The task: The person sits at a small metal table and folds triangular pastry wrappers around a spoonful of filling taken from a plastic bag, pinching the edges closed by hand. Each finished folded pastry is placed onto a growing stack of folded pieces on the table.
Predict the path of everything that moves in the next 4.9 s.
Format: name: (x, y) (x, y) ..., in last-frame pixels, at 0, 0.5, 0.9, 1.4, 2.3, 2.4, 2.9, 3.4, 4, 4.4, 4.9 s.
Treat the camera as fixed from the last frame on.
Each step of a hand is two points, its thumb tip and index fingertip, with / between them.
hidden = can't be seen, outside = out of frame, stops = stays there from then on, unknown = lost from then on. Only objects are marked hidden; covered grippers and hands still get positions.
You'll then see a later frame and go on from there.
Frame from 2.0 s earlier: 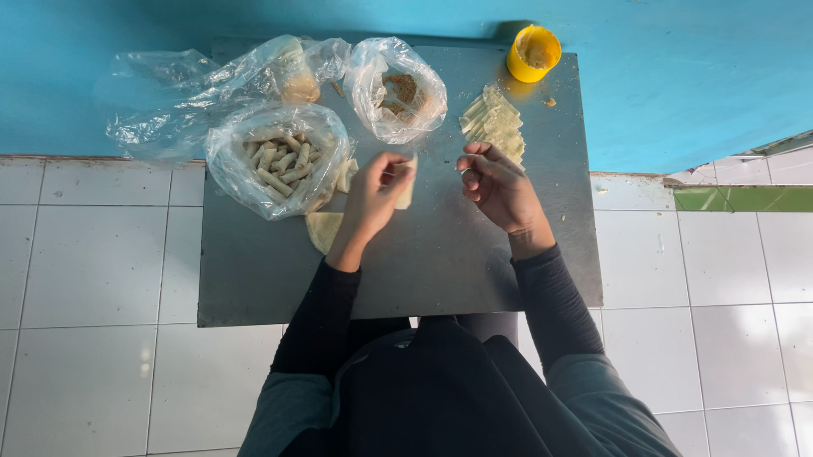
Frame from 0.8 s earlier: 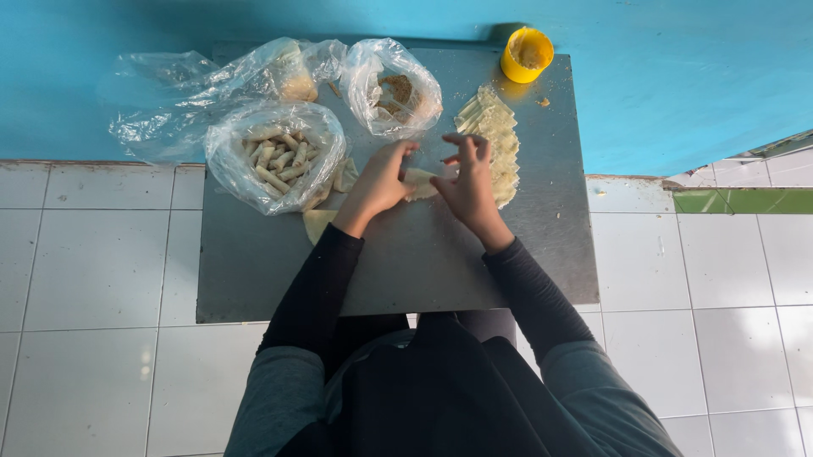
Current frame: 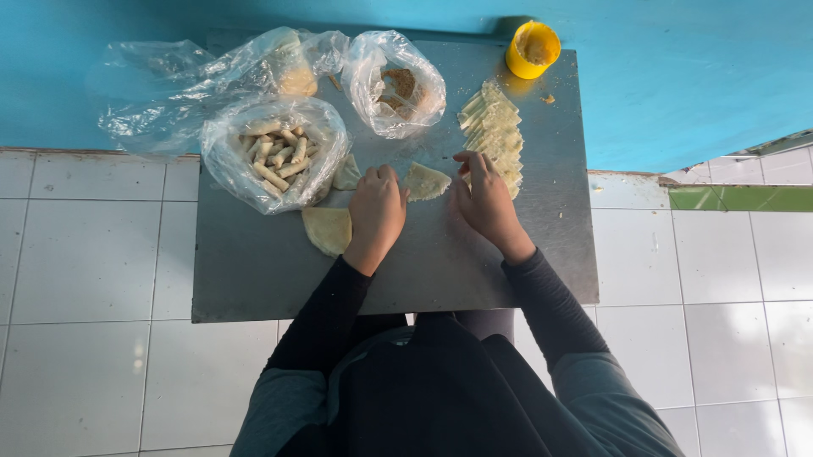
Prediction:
triangular pastry wrapper: (426, 182) (433, 150) (424, 185) (422, 184) (428, 188) stops
small clear plastic spoon: (398, 102) (398, 102) (398, 102) (408, 103) (430, 100) (431, 98) (441, 118) (447, 185) (451, 182) (401, 102) (401, 102)
left hand: (407, 192)/(393, 183) (419, 155)/(412, 146) (408, 191)/(401, 177) (406, 169)/(395, 168) (396, 131)/(353, 107) (400, 158)/(369, 138) (415, 196)/(403, 194) (405, 198)/(393, 186) (405, 194)/(401, 184) (420, 199)/(416, 195) (423, 206)/(419, 202)
right hand: (461, 182)/(457, 157) (457, 150)/(455, 132) (440, 183)/(447, 162) (414, 116)/(418, 102) (438, 98)/(439, 92) (438, 96)/(439, 91) (473, 129)/(468, 126) (469, 192)/(467, 186) (503, 190)/(485, 183) (442, 118)/(454, 101) (446, 186)/(449, 181)

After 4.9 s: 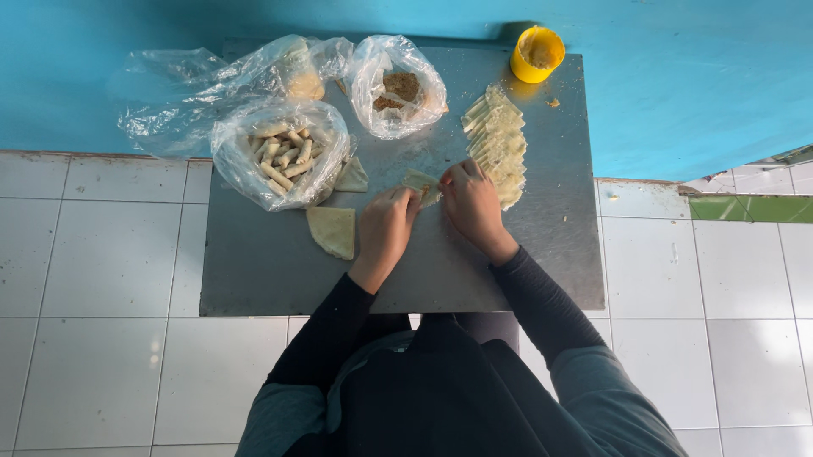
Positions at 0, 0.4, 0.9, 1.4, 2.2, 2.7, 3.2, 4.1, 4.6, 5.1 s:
left hand: (419, 204)/(414, 200) (416, 206)/(416, 196) (410, 191)/(403, 177) (412, 195)/(409, 193) (407, 195)/(406, 190) (412, 199)/(407, 195) (405, 156)/(393, 156) (368, 157)/(364, 144) (482, 197)/(474, 188) (469, 200)/(474, 188)
right hand: (443, 186)/(445, 181) (426, 194)/(425, 181) (417, 191)/(422, 185) (423, 197)/(424, 192) (420, 190)/(423, 182) (423, 198)/(425, 189) (420, 157)/(428, 149) (487, 205)/(490, 198) (519, 197)/(529, 189) (489, 209)/(498, 191)

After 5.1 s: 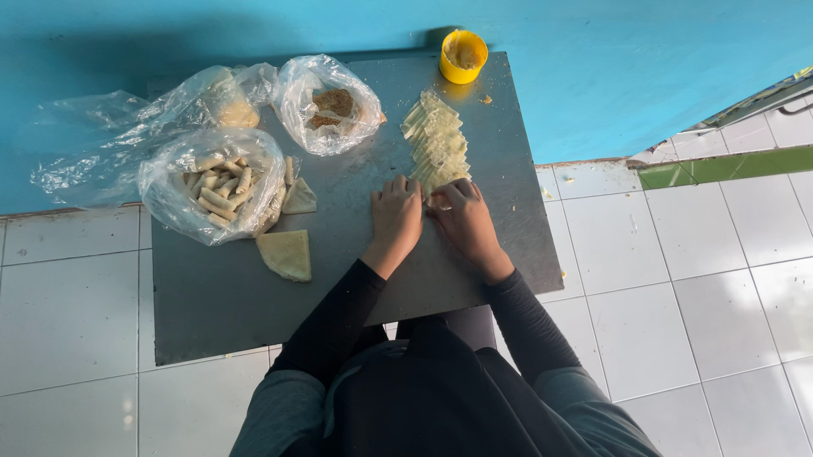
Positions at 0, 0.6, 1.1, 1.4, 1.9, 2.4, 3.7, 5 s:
triangular pastry wrapper: (440, 201) (446, 182) (435, 166) (360, 194) (371, 199) stops
small clear plastic spoon: (335, 118) (335, 118) (335, 118) (335, 118) (338, 120) (350, 110) (407, 200) (331, 121)
left hand: (413, 205)/(415, 193) (432, 188)/(422, 180) (373, 170)/(370, 174) (346, 184)/(340, 186) (353, 200)/(343, 192) (347, 197)/(339, 189) (345, 198)/(340, 190) (356, 198)/(353, 198)
right hand: (431, 212)/(436, 193) (455, 177)/(454, 174) (442, 153)/(440, 148) (355, 212)/(363, 199) (348, 130)/(352, 110) (347, 99)/(345, 92) (417, 213)/(407, 203) (384, 180)/(386, 166)

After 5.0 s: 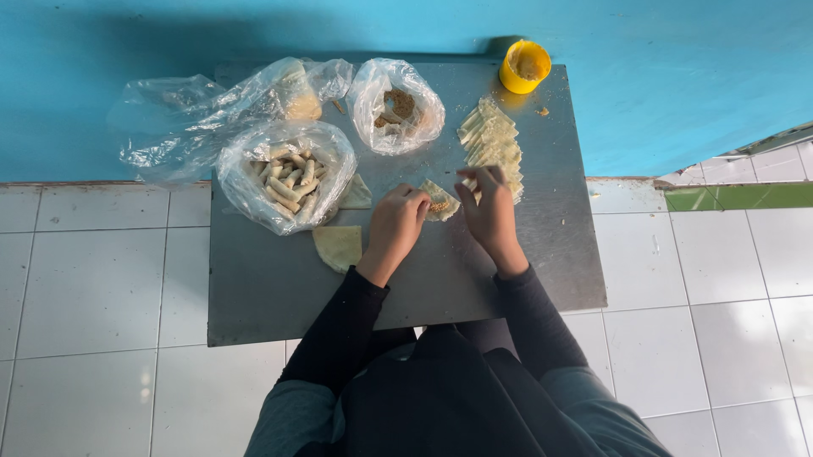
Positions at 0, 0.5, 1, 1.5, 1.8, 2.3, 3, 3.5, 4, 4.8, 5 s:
triangular pastry wrapper: (438, 202) (436, 200) (436, 199) (435, 200) (434, 200) (428, 193) (435, 205) (433, 200) (435, 197) (442, 182) (437, 172)
left hand: (427, 201)/(425, 200) (430, 216)/(421, 204) (423, 220)/(422, 203) (424, 220)/(422, 203) (424, 220)/(423, 203) (420, 212)/(422, 206) (431, 204)/(426, 195) (431, 202)/(419, 203) (427, 193)/(420, 192) (439, 169)/(423, 168) (442, 171)/(426, 167)
right hand: (458, 185)/(460, 171) (454, 204)/(457, 200) (452, 206)/(459, 187) (457, 205)/(459, 198) (455, 203)/(456, 197) (438, 211)/(435, 194) (436, 206)/(444, 192) (441, 203)/(448, 198) (441, 194)/(446, 187) (457, 156)/(465, 149) (489, 180)/(498, 171)

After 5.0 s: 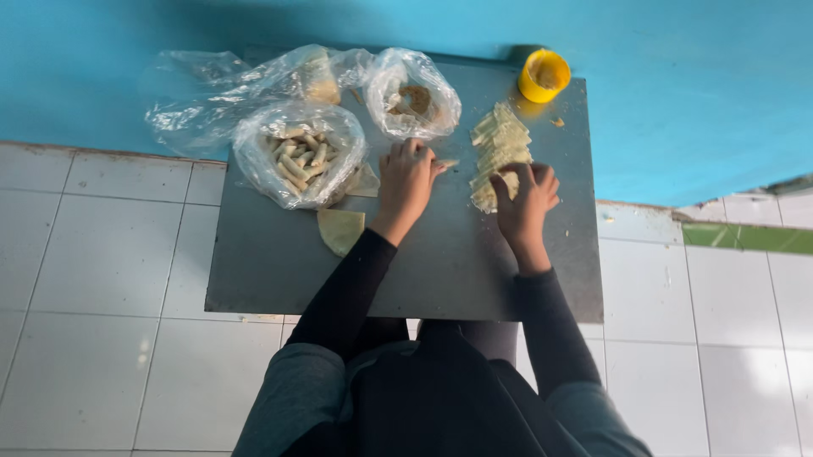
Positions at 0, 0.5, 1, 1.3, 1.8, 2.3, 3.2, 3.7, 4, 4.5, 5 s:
triangular pastry wrapper: hidden hidden (499, 196) (510, 186) (451, 196) (443, 198) stops
small clear plastic spoon: (410, 112) (410, 112) (410, 112) (410, 112) (410, 112) (412, 115) (406, 112) (423, 114) (428, 114) (431, 119) (453, 126)
left hand: (447, 163)/(432, 158) (330, 151)/(296, 139) (485, 188)/(484, 185) (501, 177)/(497, 173) (433, 183)/(429, 184) (427, 189)/(425, 187) (425, 189)/(425, 185) (421, 189)/(420, 183) stops
right hand: (493, 178)/(503, 170) (523, 183)/(525, 177) (509, 195)/(511, 191) (518, 185)/(521, 180) (449, 203)/(452, 188) (431, 134)/(420, 126) (402, 111)/(404, 103) (428, 97)/(427, 90) (441, 97)/(438, 94) (445, 98)/(441, 96) (488, 119)/(478, 117)

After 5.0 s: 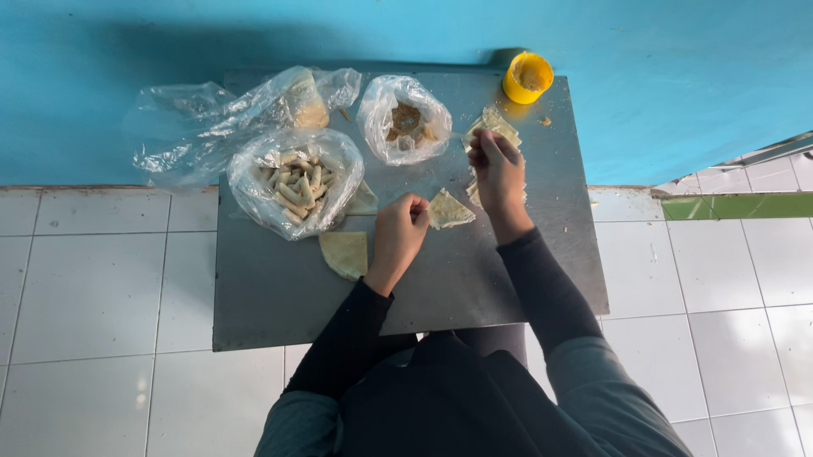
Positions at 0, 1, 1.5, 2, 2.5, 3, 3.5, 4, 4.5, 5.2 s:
small clear plastic spoon: (447, 136) (477, 225) (415, 127) (407, 131) stops
left hand: (427, 209)/(424, 205) (433, 208)/(429, 204) (444, 216)/(439, 213) (446, 221)/(443, 218) (440, 229)/(442, 222) (449, 210)/(446, 207) (449, 213)/(444, 213) (450, 220)/(445, 213) (447, 209)/(443, 206) (442, 188)/(432, 184)
right hand: (486, 131)/(476, 129) (503, 242)/(497, 236) (436, 158)/(429, 127) (476, 221)/(481, 217) (456, 226)/(452, 212) (449, 213)/(458, 205) (460, 219)/(463, 213) (460, 216)/(461, 208) (460, 211)/(462, 203) (451, 186)/(466, 181)

